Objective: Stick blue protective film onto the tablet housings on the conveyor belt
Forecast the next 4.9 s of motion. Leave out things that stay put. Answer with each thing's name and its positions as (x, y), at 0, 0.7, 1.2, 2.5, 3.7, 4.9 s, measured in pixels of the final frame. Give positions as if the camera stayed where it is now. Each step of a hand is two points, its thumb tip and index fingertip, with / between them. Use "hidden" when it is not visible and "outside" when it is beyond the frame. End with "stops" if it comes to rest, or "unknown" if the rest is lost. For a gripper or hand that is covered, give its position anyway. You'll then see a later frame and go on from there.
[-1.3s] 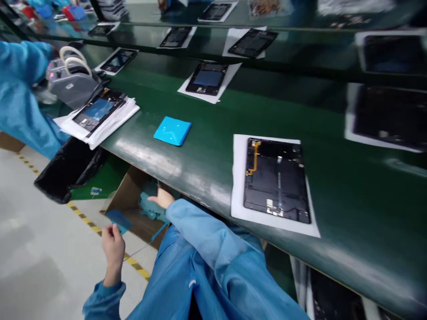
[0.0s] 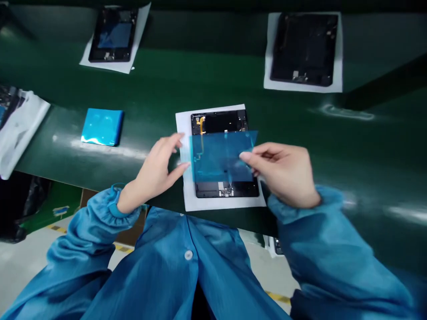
blue protective film: (222, 156) (215, 146) (216, 145) (214, 144) (218, 139) (222, 137)
left hand: (188, 165)/(186, 143) (186, 177)/(188, 174) (186, 176)/(189, 173) (185, 176)/(188, 173) (181, 178)/(187, 176) (222, 166)/(236, 150)
right hand: (231, 157)/(239, 159) (232, 151)/(241, 154) (234, 152)/(239, 155) (230, 150)/(239, 156) (230, 148)/(235, 153) (253, 141)/(244, 141)

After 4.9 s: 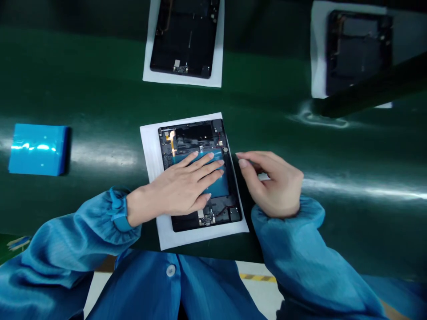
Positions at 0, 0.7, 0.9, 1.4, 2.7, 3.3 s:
black tablet housing on white sheet: (200, 175) (200, 175) (200, 175) (202, 176) outside hidden
black tablet housing on white sheet: (185, 36) (185, 36) (185, 36) (185, 36) (120, 18) (183, 176)
blue protective film: (204, 174) (189, 193) (195, 196) (201, 184) (235, 2) outside
left hand: (206, 192)/(221, 170) (167, 180)/(167, 151) (166, 172)/(167, 149) (177, 126)/(175, 123) outside (77, 161)/(61, 162)
right hand: (238, 164)/(229, 160) (193, 201)/(187, 174) (208, 194)/(205, 170) (229, 214)/(220, 192) (212, 67)/(213, 68) (203, 188)/(194, 177)

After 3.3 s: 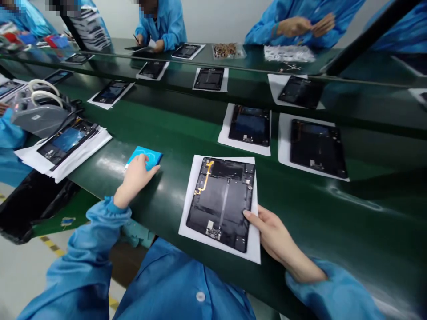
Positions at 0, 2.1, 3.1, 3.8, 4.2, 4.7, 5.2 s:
black tablet housing on white sheet: (222, 203) (230, 201) stops
blue protective film: (144, 158) (107, 247) (226, 212) (236, 204) stops
left hand: (159, 169)/(152, 167) (114, 266)/(116, 262) (211, 193)/(217, 188) (204, 212)/(205, 202) stops
right hand: (242, 209)/(232, 204) (100, 267)/(112, 264) (245, 215)/(245, 219) (248, 204)/(255, 212) stops

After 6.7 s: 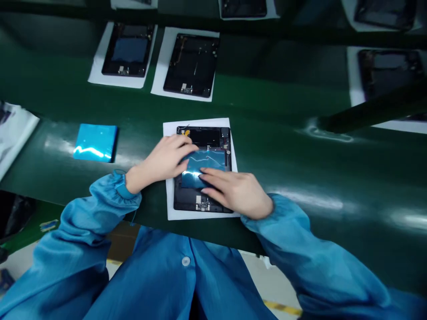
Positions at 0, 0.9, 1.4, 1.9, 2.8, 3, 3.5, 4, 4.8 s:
black tablet housing on white sheet: (203, 169) (203, 169) (202, 169) (202, 155) (236, 48) (213, 60) stops
black tablet housing on white sheet: (191, 65) (191, 65) (191, 65) (191, 65) (146, 59) (146, 52) (179, 154) (203, 169) (204, 164)
blue protective film: (204, 169) (202, 169) (205, 173) (203, 155) (237, 47) (213, 61) stops
blue protective film: hidden hidden hidden hidden hidden hidden (86, 143) (95, 142) (86, 240)
left hand: (189, 162)/(198, 151) (179, 170)/(179, 140) (197, 125)/(194, 118) (194, 96)/(193, 102) (135, 95)/(131, 85) (123, 80)/(129, 76) (124, 163)/(123, 158) (116, 149)/(103, 150) (93, 246)/(95, 255)
right hand: (205, 186)/(200, 175) (195, 185)/(191, 166) (220, 197)/(213, 183) unknown

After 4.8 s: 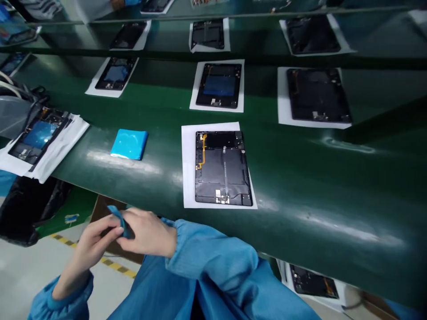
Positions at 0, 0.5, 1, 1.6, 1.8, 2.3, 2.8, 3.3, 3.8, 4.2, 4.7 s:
blue protective film: (118, 219) (104, 234) (116, 229) (181, 196) (208, 178) (224, 161) (225, 163) (225, 164) (223, 164) (223, 165) (221, 160)
left hand: (122, 226)/(121, 235) (99, 242)/(94, 250) (122, 253)/(119, 252) (149, 199)/(169, 198) (184, 173)/(193, 170) (199, 175)/(199, 178) (199, 176)/(200, 179) (199, 176)/(199, 178) (199, 176)/(199, 178) (198, 176)/(199, 178) (201, 175)/(204, 163)

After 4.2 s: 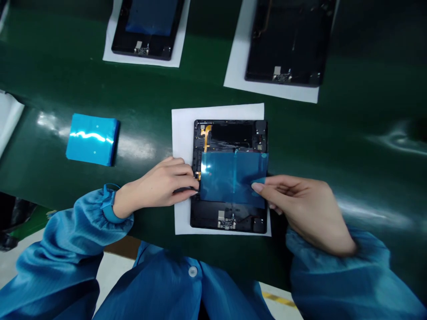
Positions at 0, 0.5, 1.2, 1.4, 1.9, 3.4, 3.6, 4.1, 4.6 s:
black tablet housing on white sheet: (229, 176) (229, 176) (229, 176) (229, 176) (229, 176) (223, 168) (223, 169) (239, 150) (296, 37)
black tablet housing on white sheet: (288, 40) (288, 40) (288, 40) (288, 40) (288, 40) (288, 40) (288, 40) (288, 40) outside
blue protective film: (234, 179) (233, 178) (234, 178) (234, 176) (233, 176) (229, 174) (225, 172) (238, 152) (295, 39)
left hand: (196, 190)/(197, 190) (200, 188)/(205, 167) (200, 185)/(207, 163) (199, 184)/(206, 164) (207, 182)/(210, 165) (213, 113)/(209, 104) (213, 111)/(210, 114) (219, 61)/(214, 66) (151, 46)/(137, 40)
right hand: (249, 183)/(254, 187) (248, 184)/(257, 188) (249, 182)/(254, 186) (250, 181)/(253, 184) (261, 178)/(267, 165) (243, 216)/(234, 192) (241, 195)/(236, 169) (277, 143)/(260, 153) outside

